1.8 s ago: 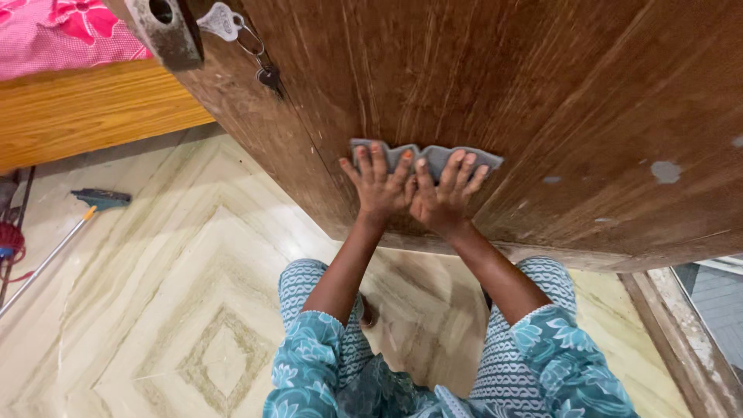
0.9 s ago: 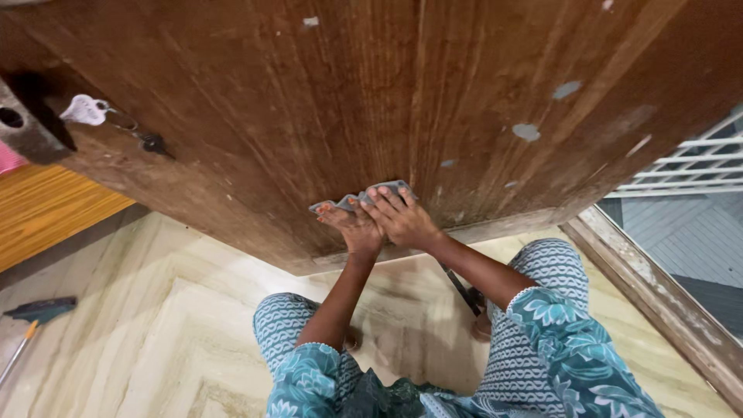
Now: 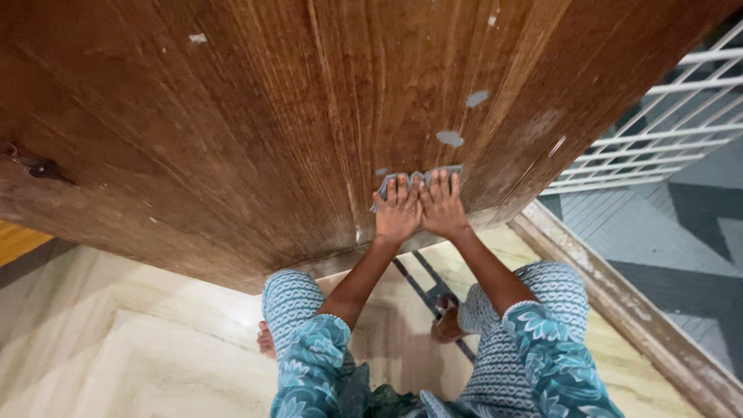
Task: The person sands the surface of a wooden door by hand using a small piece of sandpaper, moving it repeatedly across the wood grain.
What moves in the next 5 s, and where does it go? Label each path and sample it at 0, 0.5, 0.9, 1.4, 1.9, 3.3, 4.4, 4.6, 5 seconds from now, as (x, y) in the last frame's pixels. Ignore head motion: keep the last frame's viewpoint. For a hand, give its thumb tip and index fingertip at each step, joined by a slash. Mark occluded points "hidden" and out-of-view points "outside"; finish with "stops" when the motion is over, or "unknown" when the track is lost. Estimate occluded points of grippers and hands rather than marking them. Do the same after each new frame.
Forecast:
gray cloth-like sanding sheet: (418, 182) (433, 159) (429, 136) (404, 125) (335, 135) (369, 194) (357, 162) (348, 154) (319, 155)
left hand: (419, 198)/(416, 176) (427, 179)/(428, 154) (418, 161)/(419, 135) (392, 151)/(387, 123) (315, 167)/(302, 139) (362, 215)/(358, 196) (346, 187)/(339, 164) (336, 179)/(324, 157) (310, 183)/(288, 160)
right hand: (417, 202)/(420, 178) (424, 180)/(436, 157) (419, 159)/(437, 132) (392, 151)/(410, 118) (323, 163)/(339, 126) (364, 214)/(367, 191) (352, 183)/(353, 157) (342, 176)/(340, 149) (315, 181)/(310, 149)

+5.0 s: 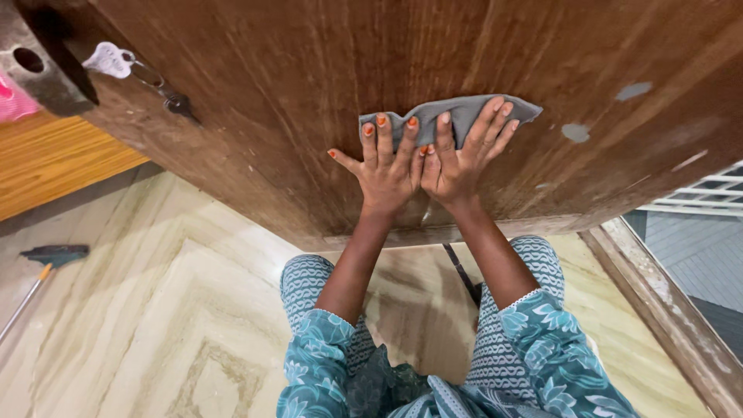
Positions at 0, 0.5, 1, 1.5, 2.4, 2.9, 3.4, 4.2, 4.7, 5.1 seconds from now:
gray cloth-like sanding sheet: (445, 122) (387, 128) (350, 142) (359, 150) (468, 153) (509, 152) (522, 147) (502, 125) (425, 144) (495, 126)
left hand: (422, 149)/(411, 122) (369, 155)/(351, 129) (343, 168)/(315, 147) (368, 167)/(335, 154) (462, 175)/(451, 155) (493, 174)/(488, 153) (501, 172)/(505, 149) (463, 185)/(460, 156) (410, 198)/(397, 180) (415, 178)/(411, 154)
right hand: (434, 147)/(444, 114) (384, 153)/(384, 124) (348, 164)/(343, 141) (365, 168)/(354, 145) (467, 172)/(467, 149) (500, 168)/(512, 146) (510, 165)/(523, 143) (463, 166)/(485, 119) (394, 173)/(393, 145) (449, 156)/(465, 119)

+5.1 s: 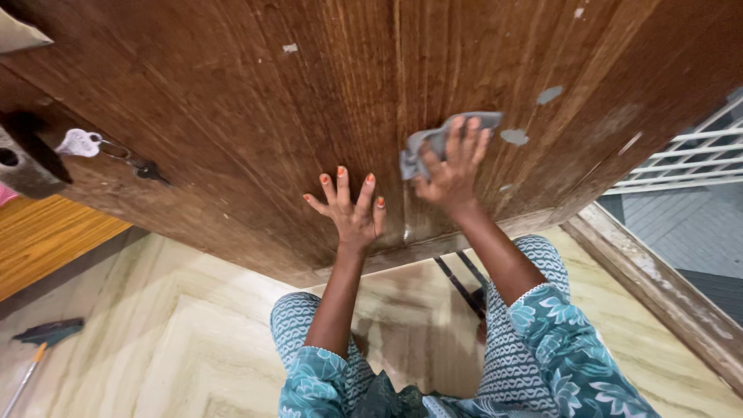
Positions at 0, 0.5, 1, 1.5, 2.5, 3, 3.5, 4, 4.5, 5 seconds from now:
gray cloth-like sanding sheet: (445, 140) (590, 115) (567, 122) (494, 132) (496, 130) (494, 132) (477, 140) stops
left hand: (380, 198)/(372, 177) (384, 180)/(377, 161) (391, 177)/(376, 159) (394, 177)/(378, 159) stops
right hand: (409, 173)/(416, 138) (550, 129)/(623, 100) (535, 140)/(603, 117) (452, 151)/(477, 120) (453, 154)/(485, 132) (450, 156)/(482, 136) (436, 163)/(461, 137) (436, 164)/(461, 138) (435, 165)/(461, 140) (430, 173)/(451, 140)

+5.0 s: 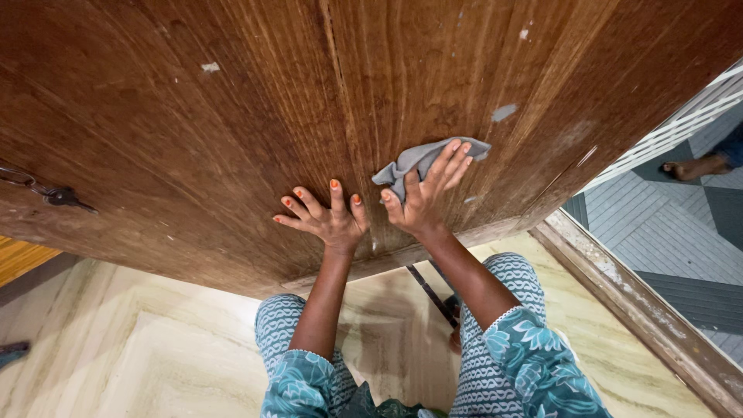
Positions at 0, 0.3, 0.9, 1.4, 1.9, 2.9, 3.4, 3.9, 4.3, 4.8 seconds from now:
gray cloth-like sanding sheet: (427, 160) (394, 176) (397, 170) (468, 138) (564, 122) (480, 173) (415, 183) (393, 201) (416, 208) (486, 164)
right hand: (387, 193)/(406, 159) (372, 207)/(373, 171) (369, 199)/(366, 175) (434, 162)/(447, 123) (549, 137)/(590, 110) (475, 171)/(523, 167) (381, 201)/(413, 190) (372, 229)/(366, 205) (410, 225)/(400, 210) (448, 185)/(477, 163)

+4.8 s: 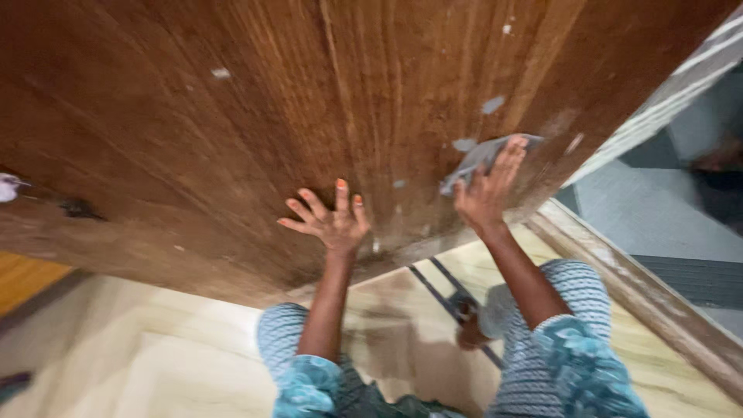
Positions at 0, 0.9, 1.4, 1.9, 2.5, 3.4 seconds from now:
gray cloth-like sanding sheet: (488, 158) (411, 160) (539, 102) (554, 123) (523, 138) (491, 133)
right hand: (451, 182)/(478, 158) (380, 192)/(385, 161) (494, 128)/(562, 95) (538, 129)/(588, 122) (477, 148)/(552, 127) (450, 151)/(509, 129)

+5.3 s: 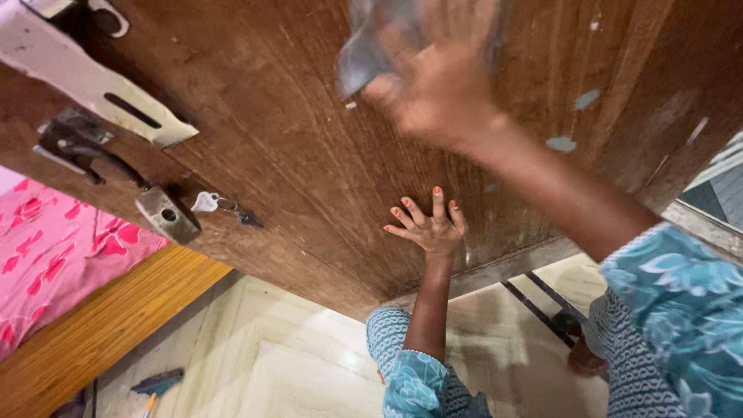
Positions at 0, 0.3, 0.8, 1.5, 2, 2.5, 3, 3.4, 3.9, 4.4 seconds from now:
gray cloth-like sanding sheet: (406, 35) (312, 137) (546, 57) outside (475, 28) (287, 191) (468, 105) (666, 57) (703, 100) (640, 144)
left hand: (452, 201)/(436, 187) (456, 204)/(438, 192) (449, 204)/(434, 190) (446, 204)/(431, 191) (454, 198)/(438, 185) (458, 216)/(441, 191) (452, 208)/(442, 191) (447, 207)/(436, 191) (445, 207)/(433, 191) (462, 204)/(451, 188)
right hand: (379, 87)/(380, 24) (332, 186)/(275, 160) unknown

